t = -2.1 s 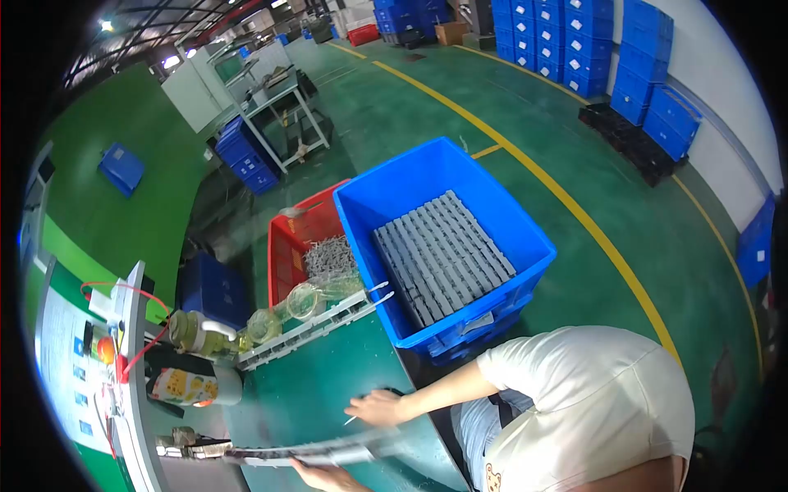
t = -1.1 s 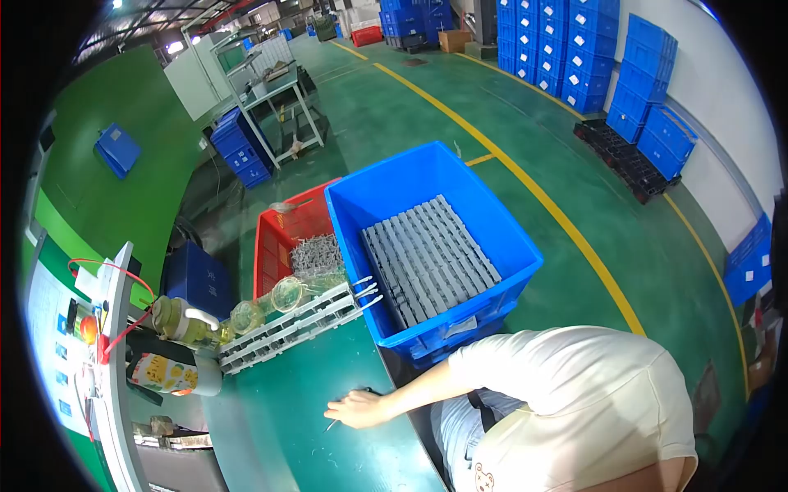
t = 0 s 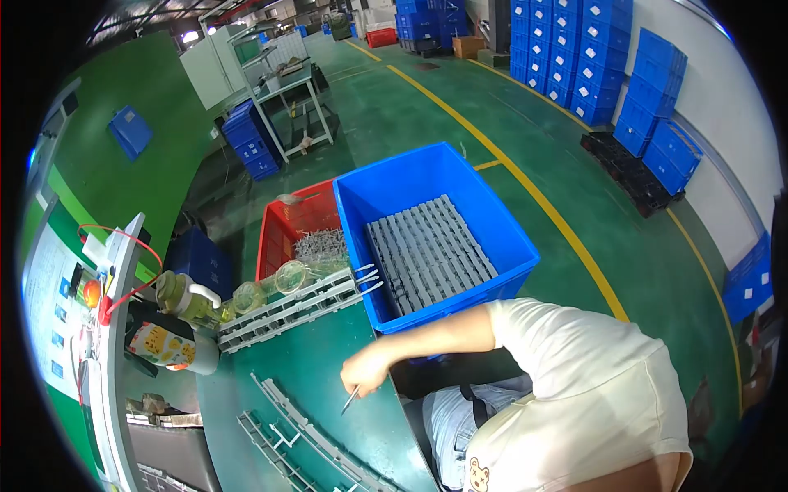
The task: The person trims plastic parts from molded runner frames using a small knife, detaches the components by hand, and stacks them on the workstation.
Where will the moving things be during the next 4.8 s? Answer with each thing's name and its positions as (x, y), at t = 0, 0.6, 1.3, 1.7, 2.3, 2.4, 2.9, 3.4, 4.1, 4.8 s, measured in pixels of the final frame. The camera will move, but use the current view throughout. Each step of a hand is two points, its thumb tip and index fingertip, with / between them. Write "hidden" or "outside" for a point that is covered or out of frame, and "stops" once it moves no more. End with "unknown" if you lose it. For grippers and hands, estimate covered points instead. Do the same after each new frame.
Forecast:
small metal trimming knife: (350, 400) (353, 458) (359, 462) (390, 491) (343, 455) (334, 444) (366, 458) (368, 459) (369, 455) (362, 455)
gray molded runner frame: (310, 458) (310, 455) (306, 469) (312, 476) (318, 476) (324, 478) (328, 483) (330, 484) (333, 488) outside
left hand: (375, 459)/(360, 462) (381, 466)/(373, 467) outside outside outside outside outside outside outside outside
right hand: (361, 394)/(363, 398) (367, 455)/(362, 460) (369, 454)/(356, 455) (397, 479)/(387, 481) (361, 454)/(354, 452) (353, 445)/(342, 440) (378, 471)/(367, 461) (380, 470)/(384, 470) (380, 466)/(382, 465) (376, 466)/(377, 465)

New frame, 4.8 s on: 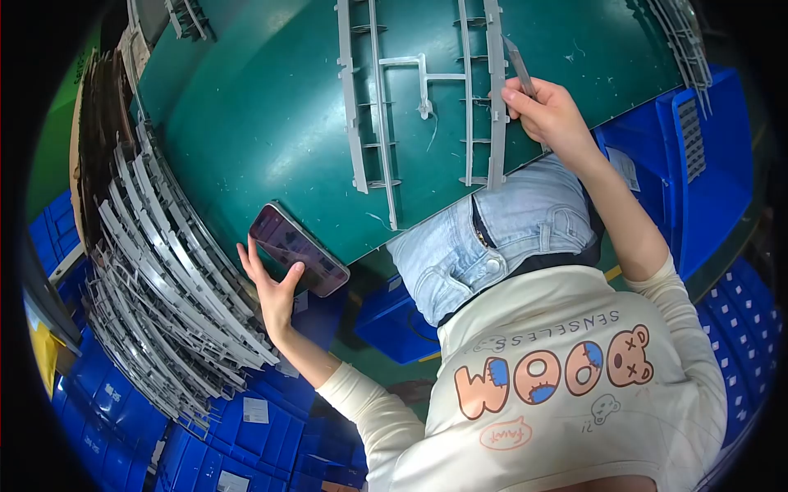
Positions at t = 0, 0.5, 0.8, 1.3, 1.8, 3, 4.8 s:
left hand: (293, 261)/(254, 237) (281, 256)/(252, 235) (271, 256)/(249, 235) (283, 259)/(254, 235) (281, 255)/(253, 236) (270, 259)/(251, 236) (285, 255)/(249, 236)

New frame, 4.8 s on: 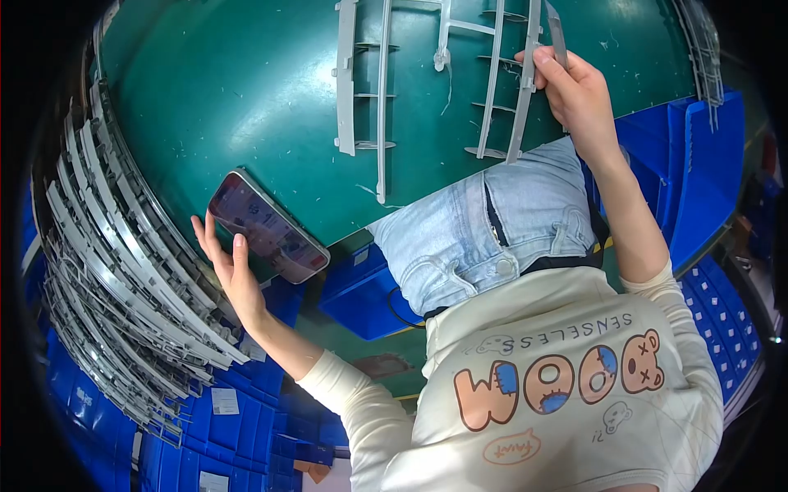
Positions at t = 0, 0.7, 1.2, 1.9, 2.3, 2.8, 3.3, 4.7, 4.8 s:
left hand: (252, 235)/(209, 212) (236, 233)/(210, 208) unknown

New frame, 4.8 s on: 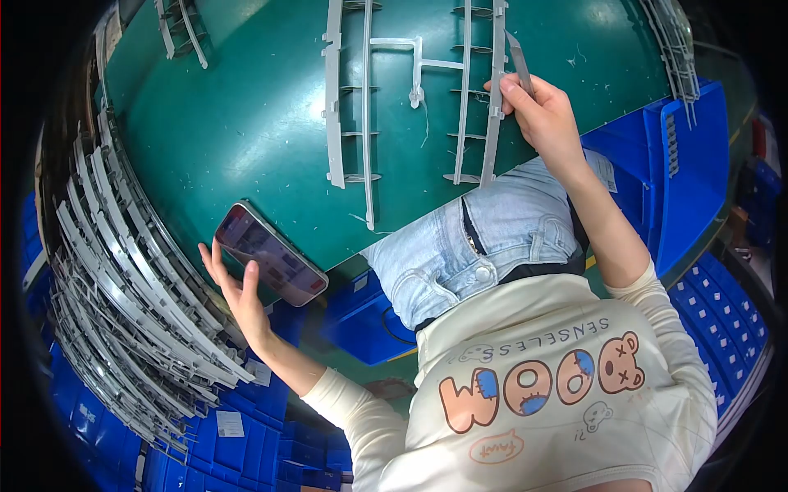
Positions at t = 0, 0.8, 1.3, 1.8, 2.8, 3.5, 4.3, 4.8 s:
small metal trimming knife: (518, 63) (520, 65) (519, 64) (519, 63) (652, 69) (586, 136) (552, 105) (523, 111)
gray molded runner frame: (417, 34) (417, 35) (416, 35) (417, 34) (426, 30) (437, 20) (436, 51) (417, 44)
left hand: (251, 261)/(215, 239) (249, 265)/(217, 238) (257, 265)/(218, 237) (243, 264)/(217, 238) (502, 118)/(496, 99) (488, 107)/(478, 110) (496, 147)/(489, 152) (475, 136)/(467, 142)
right hand: (506, 83)/(495, 93) (505, 87)/(492, 94) (504, 85)/(494, 91) (505, 86)/(493, 94) (651, 98)/(628, 77) (596, 147)/(569, 142) (562, 123)/(553, 104) (547, 135)/(542, 112)

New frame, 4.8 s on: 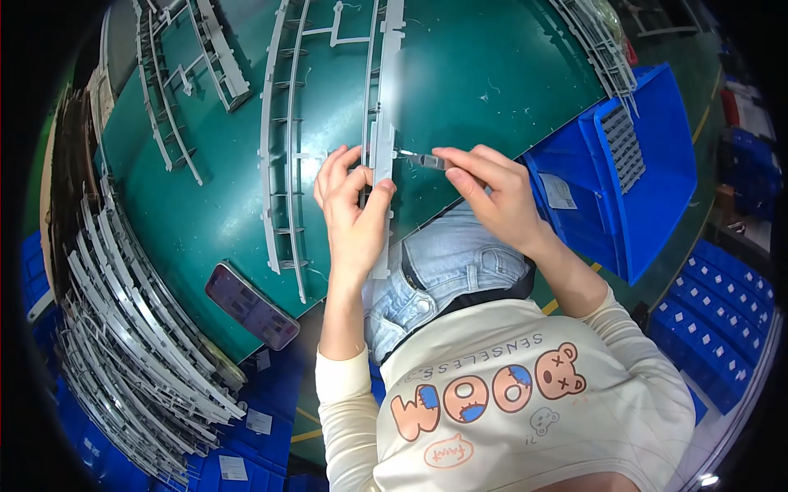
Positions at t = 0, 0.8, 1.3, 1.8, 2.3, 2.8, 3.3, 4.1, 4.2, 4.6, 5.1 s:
small metal trimming knife: (426, 160) (412, 199) (424, 189) (475, 144) (431, 165) (519, 142) (458, 111) (368, 203) (371, 215) (400, 221) (409, 213)
gray molded runner frame: (332, 123) (336, 108) (338, 134) (336, 118) (333, 69) (284, 54) (374, 91) (352, 59) (350, 58) (348, 55) (374, 61)
left hand: (390, 190)/(386, 196) (387, 225)/(381, 218) (396, 211)/(384, 215) (390, 162)/(375, 170) (408, 153)/(401, 167) (388, 149)/(383, 171) (296, 113)/(293, 115) (288, 156)/(324, 158) (286, 162)/(323, 164) (292, 179)/(325, 166) (320, 152)/(337, 174)
right hand: (451, 176)/(443, 157) (438, 204)/(429, 186) (444, 202)/(437, 193) (480, 166)/(467, 165) (447, 184)/(435, 200) (501, 157)/(490, 153) (459, 127)/(441, 131) (393, 200)/(403, 204) (393, 211)/(404, 215) (401, 239)/(397, 232) (410, 189)/(399, 176)

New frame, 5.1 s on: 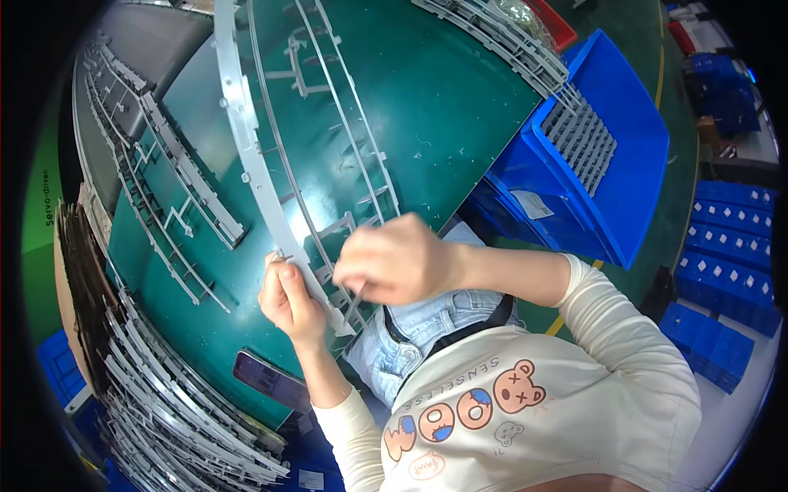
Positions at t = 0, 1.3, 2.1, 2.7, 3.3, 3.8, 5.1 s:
small metal trimming knife: (357, 298) (212, 224) hidden (357, 108) (366, 180) (465, 165) hidden
gray molded runner frame: (302, 172) (294, 138) (326, 182) (338, 195) (339, 204) (346, 224) (314, 192)
gray curved plastic strip: hidden hidden hidden hidden hidden (364, 167) (425, 124)
left hand: (283, 264)/(304, 273) (179, 137)/(196, 129) (188, 143)/(222, 135) (304, 213)/(275, 184) (339, 216)/(330, 197) (347, 235)/(359, 233) (306, 245)/(290, 211)
right hand: (355, 277)/(339, 273) (263, 164)/(277, 173) unknown

